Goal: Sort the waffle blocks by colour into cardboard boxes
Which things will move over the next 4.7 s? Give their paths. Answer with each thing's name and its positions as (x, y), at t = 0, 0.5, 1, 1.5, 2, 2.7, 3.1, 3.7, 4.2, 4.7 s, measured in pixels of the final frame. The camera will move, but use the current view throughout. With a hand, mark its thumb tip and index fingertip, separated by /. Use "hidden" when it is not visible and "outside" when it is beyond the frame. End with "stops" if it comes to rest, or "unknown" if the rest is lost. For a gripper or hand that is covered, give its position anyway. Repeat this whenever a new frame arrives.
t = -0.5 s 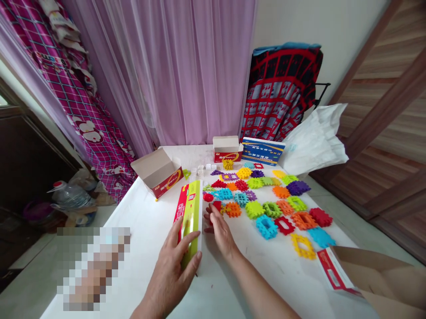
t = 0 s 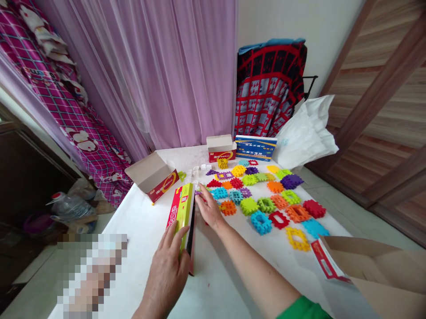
long red and lime-green cardboard box: (182, 222) (180, 216) (180, 215) (180, 216) (178, 219) (172, 224) (172, 225) (169, 227) (167, 228) (166, 227)
left hand: (180, 249)/(188, 228) (183, 249)/(190, 230) (181, 249)/(188, 228) (180, 252)/(188, 229) (164, 255)/(182, 231) (134, 257)/(135, 246) (132, 255)/(137, 245) (129, 244)/(132, 233) (124, 227)/(132, 219) (123, 223)/(132, 225)
right hand: (195, 195)/(196, 184) (184, 186)/(180, 185) (178, 184)/(178, 186) (191, 186)/(184, 183) (199, 201)/(189, 186) (200, 208)/(200, 199) (201, 210)/(202, 200) (197, 200)/(200, 197) (192, 190)/(197, 199) (186, 185)/(196, 194)

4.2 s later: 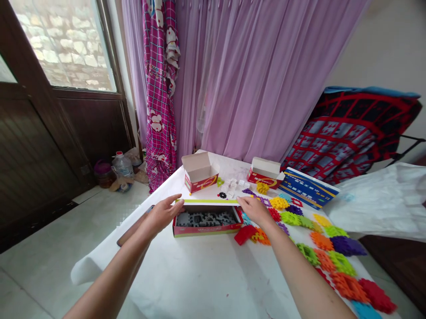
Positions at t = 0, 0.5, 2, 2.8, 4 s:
left hand: (184, 200)/(181, 196) (183, 197)/(180, 201) (184, 215)/(181, 203) (189, 226)/(194, 209) (198, 217)/(194, 197)
right hand: (237, 197)/(237, 207) (233, 190)/(239, 203) (233, 217)/(229, 203) (231, 226)/(226, 210) (227, 217)/(225, 203)

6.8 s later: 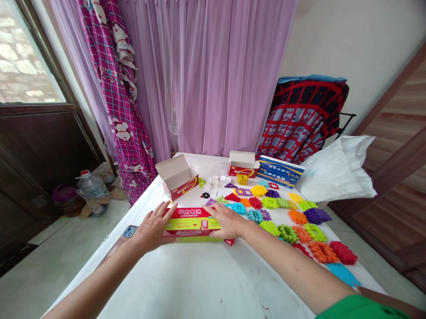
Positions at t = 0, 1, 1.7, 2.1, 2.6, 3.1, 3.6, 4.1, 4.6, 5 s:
long red and lime-green cardboard box: (190, 223) (210, 164) (202, 164) stops
red cardboard box with wide lid: (178, 180) (178, 180) (178, 180) (178, 180) (196, 210) (198, 219) (199, 228) stops
orange waffle frame blocks: (324, 253) (324, 253) (324, 253) (324, 253) (324, 253) (324, 253) (324, 253) (324, 253) (324, 253) (315, 246)
left hand: (173, 235)/(176, 205) (177, 227)/(178, 213) unknown
right hand: (212, 239)/(202, 207) (216, 168)/(221, 158) (209, 167)/(213, 160) (238, 175)/(237, 170) (261, 278)/(251, 274) (262, 284)/(254, 280) (261, 291)/(252, 285) (358, 258)/(349, 260) (312, 248)/(320, 238) (313, 252)/(317, 231)

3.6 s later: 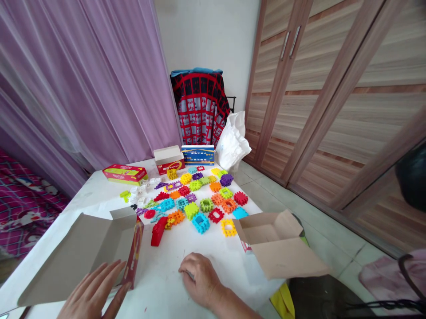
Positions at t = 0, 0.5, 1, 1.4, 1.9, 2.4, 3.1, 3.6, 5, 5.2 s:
red cardboard box with wide lid: (114, 253) (114, 253) (114, 253) (114, 253) (114, 253) (114, 253) (117, 255) (114, 253) (123, 248) (123, 247)
orange waffle frame blocks: (229, 205) (229, 205) (229, 205) (226, 207) (193, 196) (116, 245) (125, 239) (125, 234) (134, 229) (135, 228)
right hand: (185, 273)/(177, 273) (228, 206)/(227, 210) (223, 210)/(228, 198) (225, 211)/(227, 194) (192, 205)/(187, 190) (126, 247)/(114, 244) (131, 241)/(118, 246) (134, 256)/(134, 261) (137, 239)/(134, 233) (138, 237)/(134, 231)

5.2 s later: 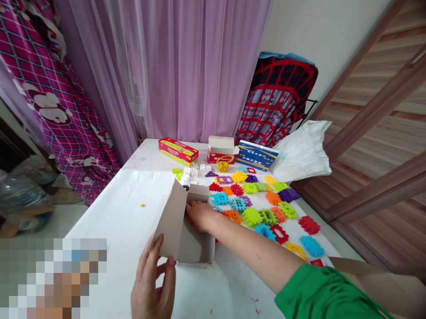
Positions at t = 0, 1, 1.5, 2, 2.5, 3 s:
red cardboard box with wide lid: (190, 229) (183, 228) (180, 227) (178, 231) (182, 229) (188, 228)
orange lattice waffle blocks: (278, 214) (278, 214) (278, 214) (277, 215) (242, 207) (185, 241)
right hand: (195, 221)/(188, 212) (204, 228)/(202, 230) (291, 218)/(272, 206) (283, 221)/(267, 209) (248, 216)/(235, 201) (184, 251)/(186, 231)

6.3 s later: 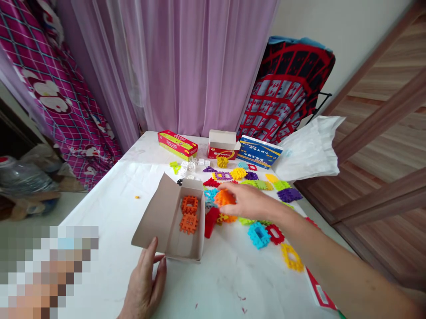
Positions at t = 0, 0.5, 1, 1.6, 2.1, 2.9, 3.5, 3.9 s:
solid orange waffle blocks: (224, 198) (177, 245) (181, 247) stops
left hand: (160, 261)/(154, 240) (160, 264)/(154, 242) (160, 264)/(154, 243) (159, 264)/(151, 241) (149, 261)/(140, 238) (150, 262)/(139, 240) (155, 262)/(142, 238) unknown
right hand: (223, 210)/(219, 191) (182, 257)/(179, 231) (196, 232)/(191, 228) (229, 225)/(217, 206) (226, 227)/(221, 210) (227, 232)/(222, 216) (226, 232)/(225, 218) (227, 216)/(231, 209)

